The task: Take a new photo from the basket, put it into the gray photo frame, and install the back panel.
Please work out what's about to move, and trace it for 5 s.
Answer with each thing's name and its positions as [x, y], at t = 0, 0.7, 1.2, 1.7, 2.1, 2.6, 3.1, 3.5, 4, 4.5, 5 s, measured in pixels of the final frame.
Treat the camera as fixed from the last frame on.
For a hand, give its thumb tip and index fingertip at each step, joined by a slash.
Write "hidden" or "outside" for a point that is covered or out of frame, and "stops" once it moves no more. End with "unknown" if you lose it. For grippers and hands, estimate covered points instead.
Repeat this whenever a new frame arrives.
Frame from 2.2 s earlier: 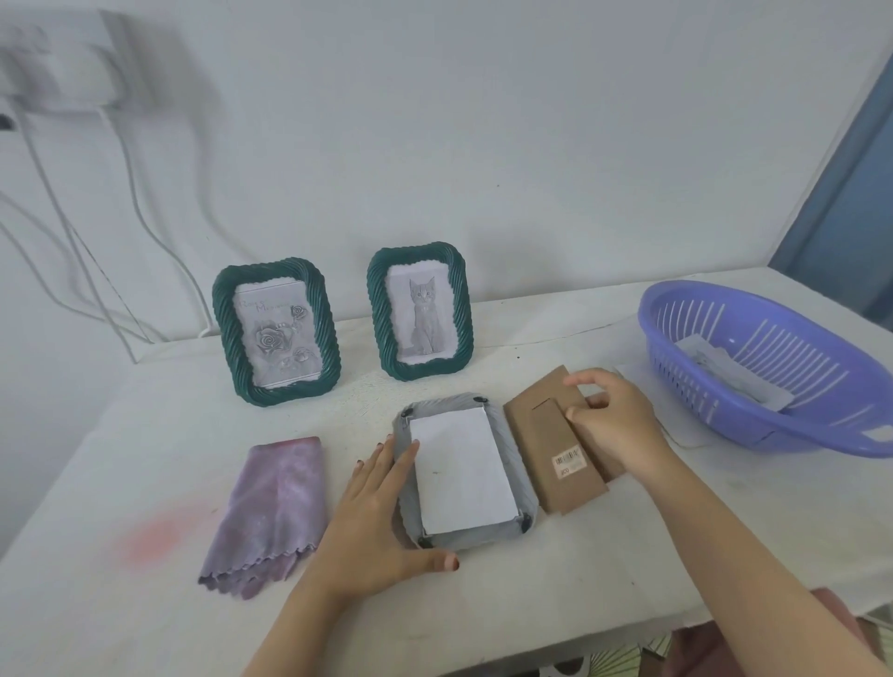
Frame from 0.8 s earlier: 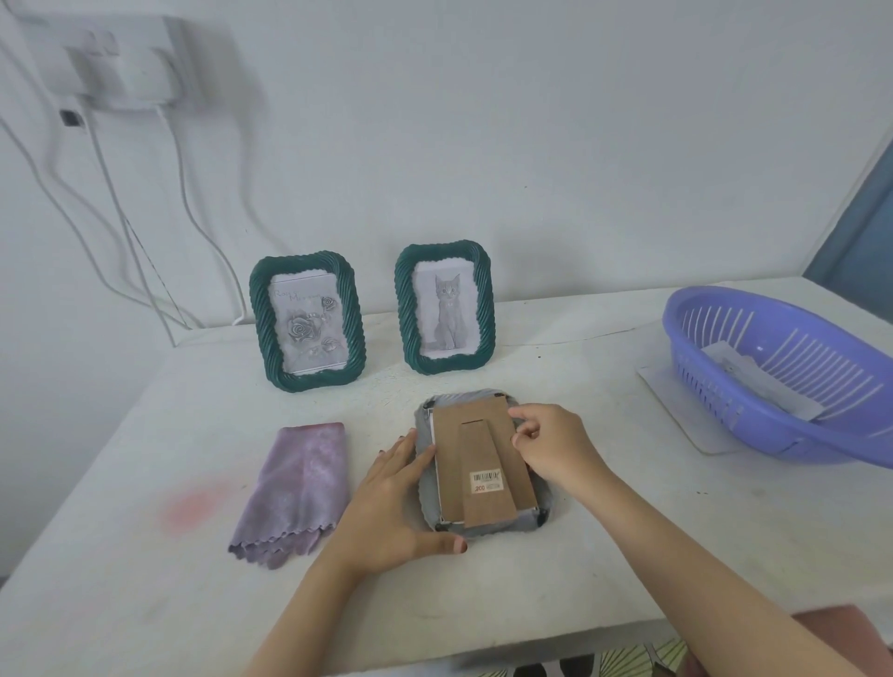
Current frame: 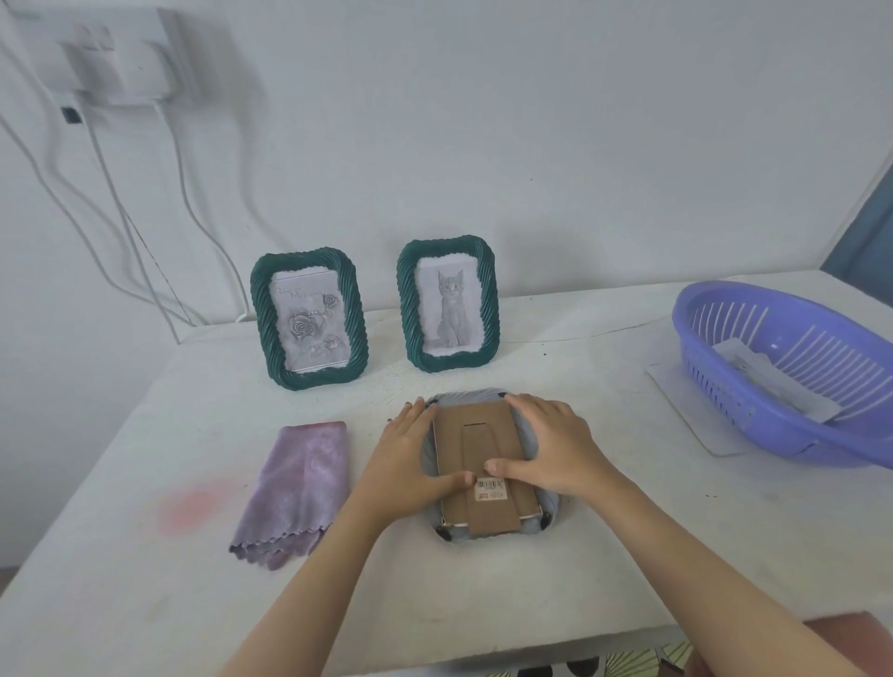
left hand: [477, 474]/[437, 395] [472, 478]/[436, 387] [450, 422]/[431, 391] [445, 424]/[434, 393] [446, 423]/[436, 399] [454, 439]/[459, 410] [463, 530]/[480, 487] [462, 527]/[470, 498] [460, 502]/[470, 497] [458, 509]/[471, 496] [459, 513]/[473, 497]
right hand: [484, 464]/[502, 389] [482, 466]/[499, 382] [486, 427]/[497, 383] [485, 430]/[496, 389] [486, 429]/[494, 393] [508, 437]/[495, 402] [536, 518]/[512, 477] [533, 522]/[507, 481] [538, 521]/[534, 502] [534, 516]/[515, 484] [530, 508]/[529, 487]

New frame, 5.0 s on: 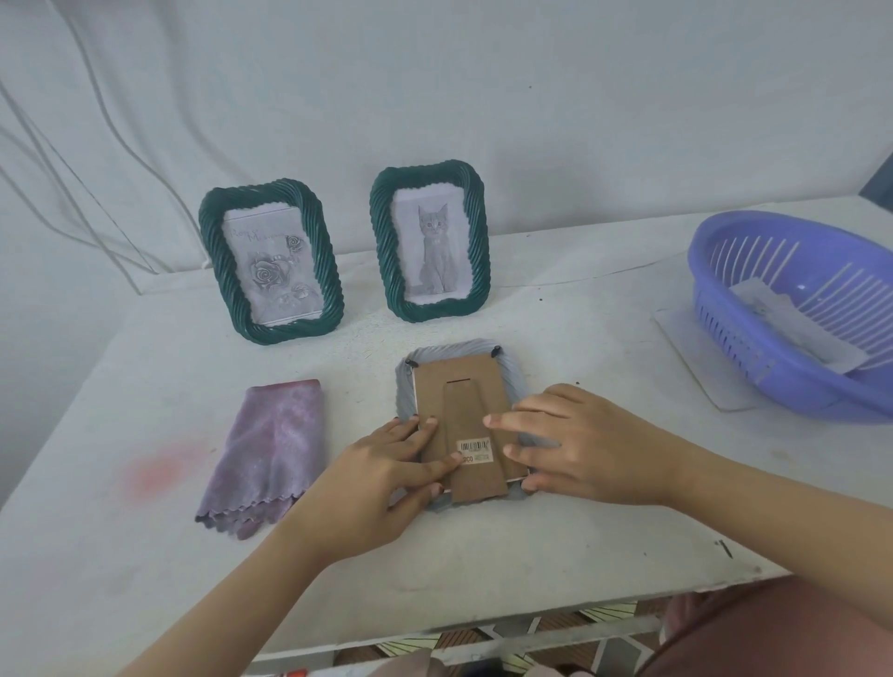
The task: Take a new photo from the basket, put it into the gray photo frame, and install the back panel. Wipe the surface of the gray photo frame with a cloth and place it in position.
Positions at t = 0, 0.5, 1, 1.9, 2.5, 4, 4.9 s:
brown cardboard back panel: [467, 426] [468, 426] [434, 443] hidden hidden hidden hidden
gray photo frame: [467, 424] [468, 425] [439, 413] [455, 434] [450, 441] stops
purple cloth: [266, 455] [266, 455] [266, 455] [284, 444] [364, 439] [449, 472] [469, 484]
left hand: [439, 479]/[456, 459] [439, 481]/[461, 450] [488, 354]/[441, 331] [271, 421]/[288, 384] [338, 408]/[354, 373] [427, 522]/[396, 394] [427, 523]/[399, 397]
right hand: [517, 473]/[516, 450] [525, 430]/[512, 394] [561, 345]/[508, 333] [504, 443]/[501, 402] [453, 437]/[451, 387] [440, 514]/[418, 471] [461, 517]/[429, 483]

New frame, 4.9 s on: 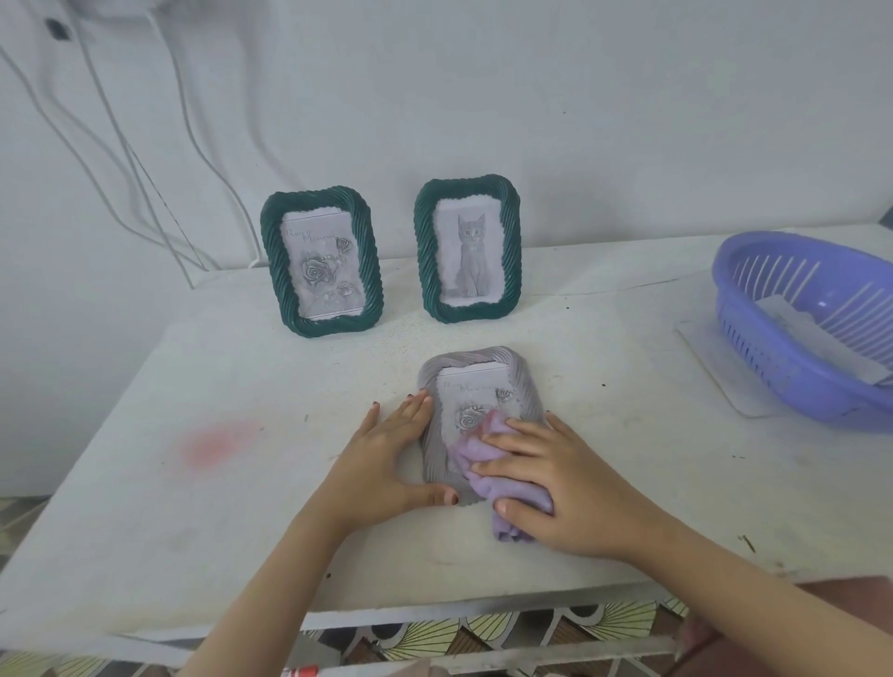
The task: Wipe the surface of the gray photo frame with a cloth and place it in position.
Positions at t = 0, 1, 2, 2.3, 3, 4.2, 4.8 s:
gray photo frame: [481, 423] [476, 426] [493, 428] [492, 428] [520, 396] [626, 236] [618, 234]
purple cloth: [500, 472] [544, 456] [303, 432] stops
left hand: [466, 498]/[437, 387] [473, 436]/[451, 378] [418, 434]/[413, 377] [457, 441]/[440, 381] [472, 419]/[464, 339] [569, 259]/[572, 175] [572, 251]/[579, 177]
right hand: [496, 496]/[465, 465] [537, 404]/[521, 393] [536, 407]/[550, 364] [533, 412]/[550, 360] [577, 400]/[590, 333] [715, 152]/[680, 152] [680, 174]/[658, 161]

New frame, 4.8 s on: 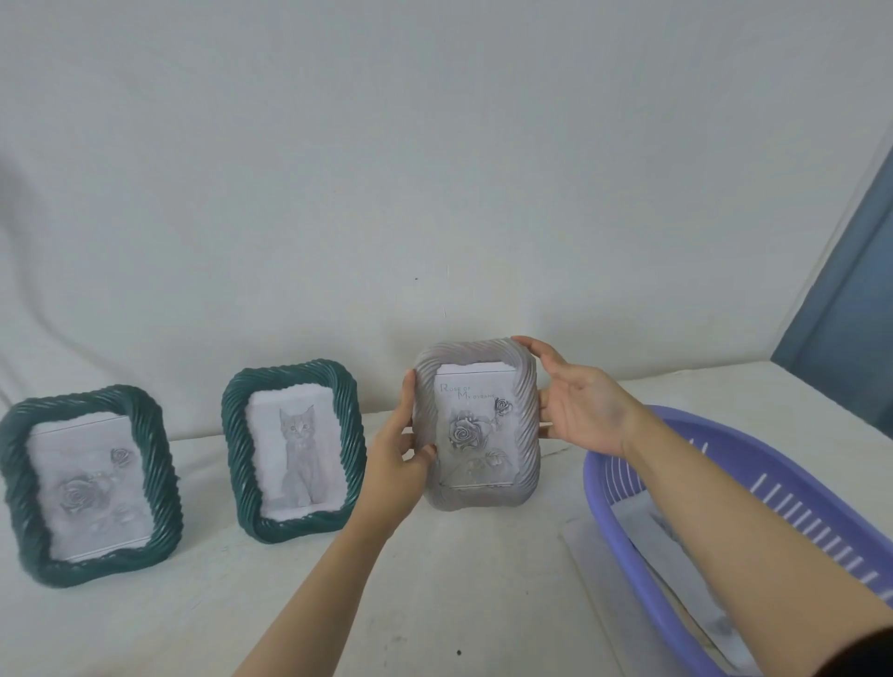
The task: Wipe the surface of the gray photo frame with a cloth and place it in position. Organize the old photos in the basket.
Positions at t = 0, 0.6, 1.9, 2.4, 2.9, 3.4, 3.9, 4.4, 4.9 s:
purple plastic basket: [746, 537] [746, 537] [746, 537] [746, 537] [772, 578] [793, 588] [841, 616] [853, 657] outside
cat photo print: [614, 600] [614, 600] [614, 600] [614, 600] [614, 600] [614, 600] [642, 615] [593, 596] [528, 610]
left hand: [424, 446]/[415, 367] [428, 459]/[414, 380] [425, 453]/[415, 374] [423, 551]/[448, 515] [527, 583]/[539, 538] [589, 563]/[574, 483] [580, 561]/[590, 507] [533, 556]/[551, 514] [489, 594]/[497, 545]
right hand: [536, 355]/[509, 342] [523, 362]/[504, 338] [523, 376]/[503, 342] [558, 410]/[537, 367] [658, 635]/[636, 557] [675, 610]/[652, 542] [710, 598]/[691, 531] [696, 614]/[674, 549] outside/[520, 599]

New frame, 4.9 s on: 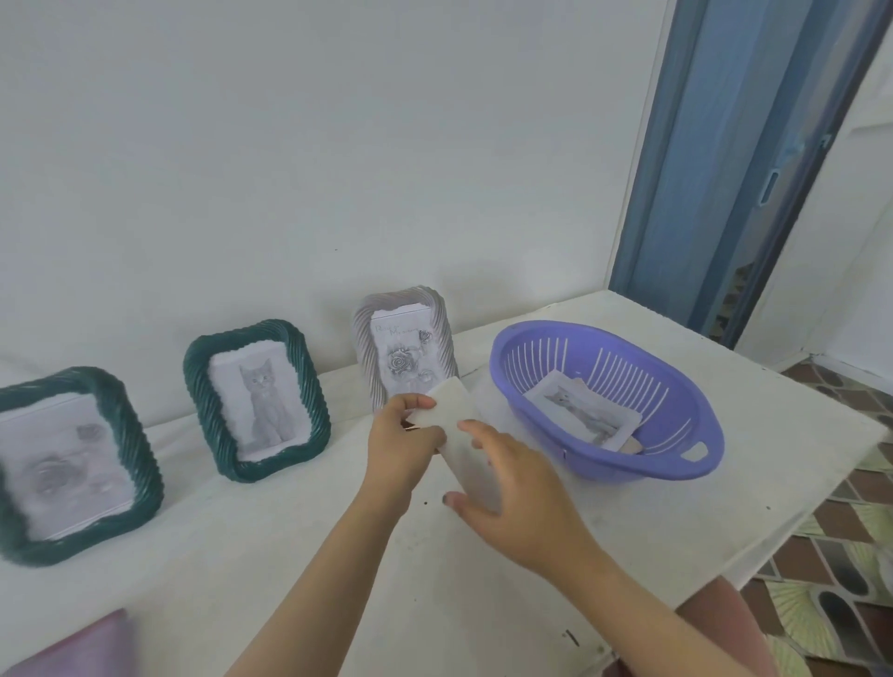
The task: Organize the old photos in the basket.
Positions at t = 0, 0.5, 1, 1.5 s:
cat photo print: [463, 436] [467, 447] [463, 463] [569, 365]
left hand: [437, 437]/[437, 404] [432, 456]/[424, 399] [428, 471]/[416, 424] [520, 418]/[510, 360]
right hand: [447, 493]/[457, 423] [508, 458]/[515, 412] [514, 475]/[516, 443] [620, 363]/[601, 338]

